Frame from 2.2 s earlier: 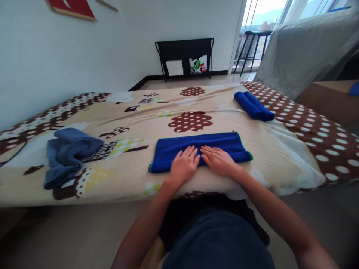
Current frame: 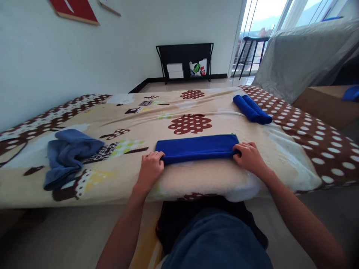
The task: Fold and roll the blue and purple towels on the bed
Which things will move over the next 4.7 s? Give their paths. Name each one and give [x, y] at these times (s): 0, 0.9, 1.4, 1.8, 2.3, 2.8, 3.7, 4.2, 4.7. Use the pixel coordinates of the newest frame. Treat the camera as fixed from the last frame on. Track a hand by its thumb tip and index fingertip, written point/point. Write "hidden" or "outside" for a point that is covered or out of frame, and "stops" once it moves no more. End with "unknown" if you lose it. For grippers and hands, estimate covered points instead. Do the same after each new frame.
royal blue towel with green trim: [197, 148] [197, 149] [197, 148] [197, 159] [197, 158] [198, 157] [196, 153] [197, 150] [197, 147]
left hand: [160, 160]/[166, 157] [162, 169]/[166, 155] [159, 163]/[164, 155] [152, 170]/[158, 166] [192, 170]/[194, 156] [196, 168]/[197, 156] [157, 163]/[162, 156] [190, 159]/[191, 146] [168, 155]/[169, 147]
right hand: [237, 154]/[233, 153] [238, 160]/[231, 148] [238, 153]/[231, 148] [243, 160]/[237, 159] [215, 168]/[206, 155] [209, 167]/[205, 157] [238, 152]/[233, 149] [210, 156]/[202, 145] [228, 148]/[224, 141]

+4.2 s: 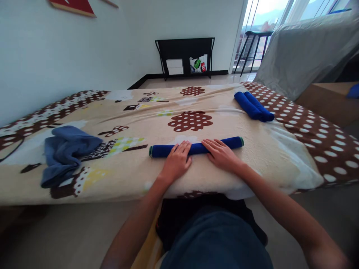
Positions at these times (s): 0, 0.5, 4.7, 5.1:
royal blue towel with green trim: [197, 148] [197, 145] [252, 75] [252, 75]
purple-blue towel with lettering: [67, 152] [67, 152] [136, 122] [184, 131]
left hand: [190, 157]/[191, 144] [167, 153]/[169, 144] [141, 106]/[138, 109] [190, 123]/[187, 119]
right hand: [210, 154]/[202, 142] [229, 146]/[225, 138] [221, 119]/[217, 121] [199, 114]/[196, 123]

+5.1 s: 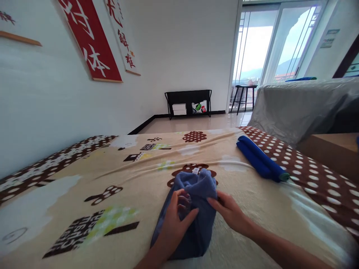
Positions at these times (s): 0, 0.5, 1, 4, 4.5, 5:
purple-blue towel with lettering: [188, 213] [187, 215] [193, 207] [194, 223] [191, 225] [187, 216]
left hand: [196, 210]/[192, 197] [204, 204]/[197, 208] [188, 196]/[182, 203] [133, 188]/[130, 188] [125, 181]/[122, 180] [132, 181]/[130, 182]
right hand: [206, 200]/[203, 205] [202, 214]/[211, 210] [225, 201]/[219, 199] unknown

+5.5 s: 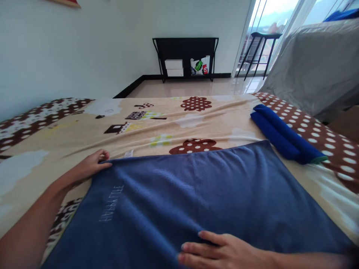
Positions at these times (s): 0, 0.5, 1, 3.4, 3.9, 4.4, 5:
purple-blue towel with lettering: [195, 205] [198, 213] stops
left hand: [112, 161]/[109, 160] [101, 172]/[103, 163] outside/[72, 247] [207, 173]/[210, 159] [222, 169]/[221, 158] [252, 168]/[250, 155] [275, 158]/[272, 146]
right hand: outside/[183, 264] outside/[159, 267] [144, 203]/[140, 182] outside outside [327, 267]/[322, 236] [307, 236]/[306, 210]

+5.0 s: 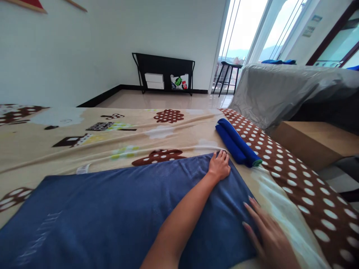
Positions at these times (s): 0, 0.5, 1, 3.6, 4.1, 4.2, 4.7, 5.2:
purple-blue towel with lettering: [140, 217] [140, 217] [140, 217] [140, 217] [140, 217] [140, 217] [140, 217] [146, 240]
left hand: [229, 164]/[228, 154] [229, 164]/[229, 155] [231, 163]/[230, 155] [93, 180]/[104, 165] [77, 188]/[85, 172] [86, 188]/[93, 174] [96, 183]/[101, 169] [163, 165]/[161, 164]
right hand: [246, 232]/[245, 208] [246, 227]/[243, 205] [242, 220]/[239, 198] outside [163, 193]/[160, 177] [183, 173]/[181, 161] [207, 174]/[207, 161] outside

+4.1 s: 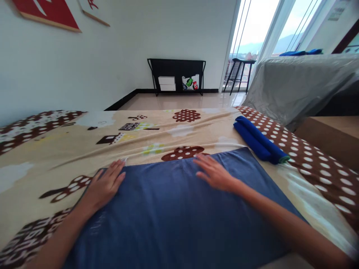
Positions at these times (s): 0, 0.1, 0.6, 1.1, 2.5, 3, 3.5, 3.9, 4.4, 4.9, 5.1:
purple-blue towel with lettering: [185, 208] [185, 208] [185, 208] [190, 221] hidden [183, 117] [191, 196] [194, 207] [195, 214] stops
left hand: [121, 177]/[125, 165] [128, 178]/[131, 166] [137, 173]/[138, 162] [188, 160]/[185, 159] unknown
right hand: [195, 182]/[190, 169] [210, 166]/[206, 156] [233, 168]/[231, 157] outside unknown

